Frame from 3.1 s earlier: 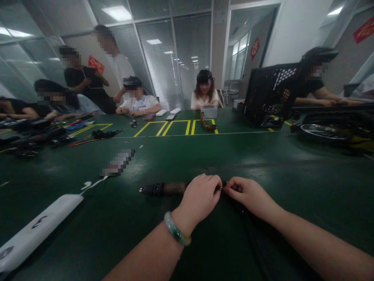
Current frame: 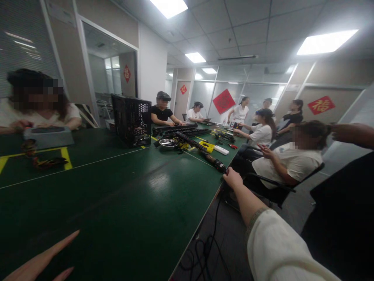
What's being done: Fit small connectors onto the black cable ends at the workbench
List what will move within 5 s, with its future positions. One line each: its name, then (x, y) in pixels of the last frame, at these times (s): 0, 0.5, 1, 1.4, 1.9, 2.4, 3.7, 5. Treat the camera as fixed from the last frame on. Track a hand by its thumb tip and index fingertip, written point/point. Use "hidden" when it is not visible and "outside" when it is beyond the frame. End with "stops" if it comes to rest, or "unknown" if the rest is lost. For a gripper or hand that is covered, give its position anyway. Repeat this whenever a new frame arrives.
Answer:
black and brown cylindrical tool with cable: (221, 167) (214, 163) (188, 187) outside outside outside outside outside
small metal ring connector: hidden hidden hidden hidden hidden (40, 242) (59, 258) hidden
right hand: (224, 174)/(227, 173) (217, 171)/(221, 170) (206, 197)/(202, 196) (84, 267)/(87, 262) (59, 264)/(82, 250) (28, 270)/(50, 260) (69, 262)/(81, 262) (89, 250)/(88, 254)

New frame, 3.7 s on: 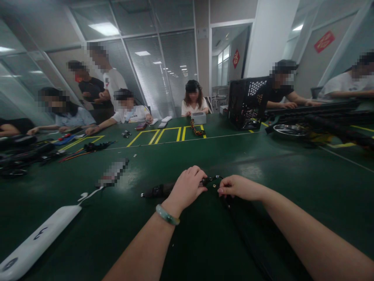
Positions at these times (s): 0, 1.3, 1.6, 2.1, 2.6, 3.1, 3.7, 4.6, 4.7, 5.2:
left hand: (207, 190)/(206, 180) (211, 192)/(209, 189) stops
right hand: (219, 191)/(221, 196) (224, 192)/(224, 194) (220, 191)/(220, 193) (218, 191)/(218, 193) (213, 189)/(212, 192) (214, 189)/(216, 194) (213, 188)/(218, 193) (212, 190)/(215, 195) (213, 190)/(216, 194) (212, 189)/(212, 192)

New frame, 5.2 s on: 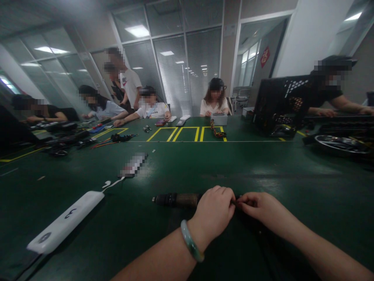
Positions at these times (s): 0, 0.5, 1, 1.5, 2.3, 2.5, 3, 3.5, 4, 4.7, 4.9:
left hand: (234, 206)/(234, 202) (234, 207)/(235, 201) (234, 206)/(234, 202) (235, 206)/(234, 202) (235, 209)/(235, 206) (235, 208)/(236, 207) (172, 160)/(170, 147) (137, 168)/(132, 158) (206, 187)/(214, 173) (234, 209)/(236, 206) (235, 208)/(235, 207)

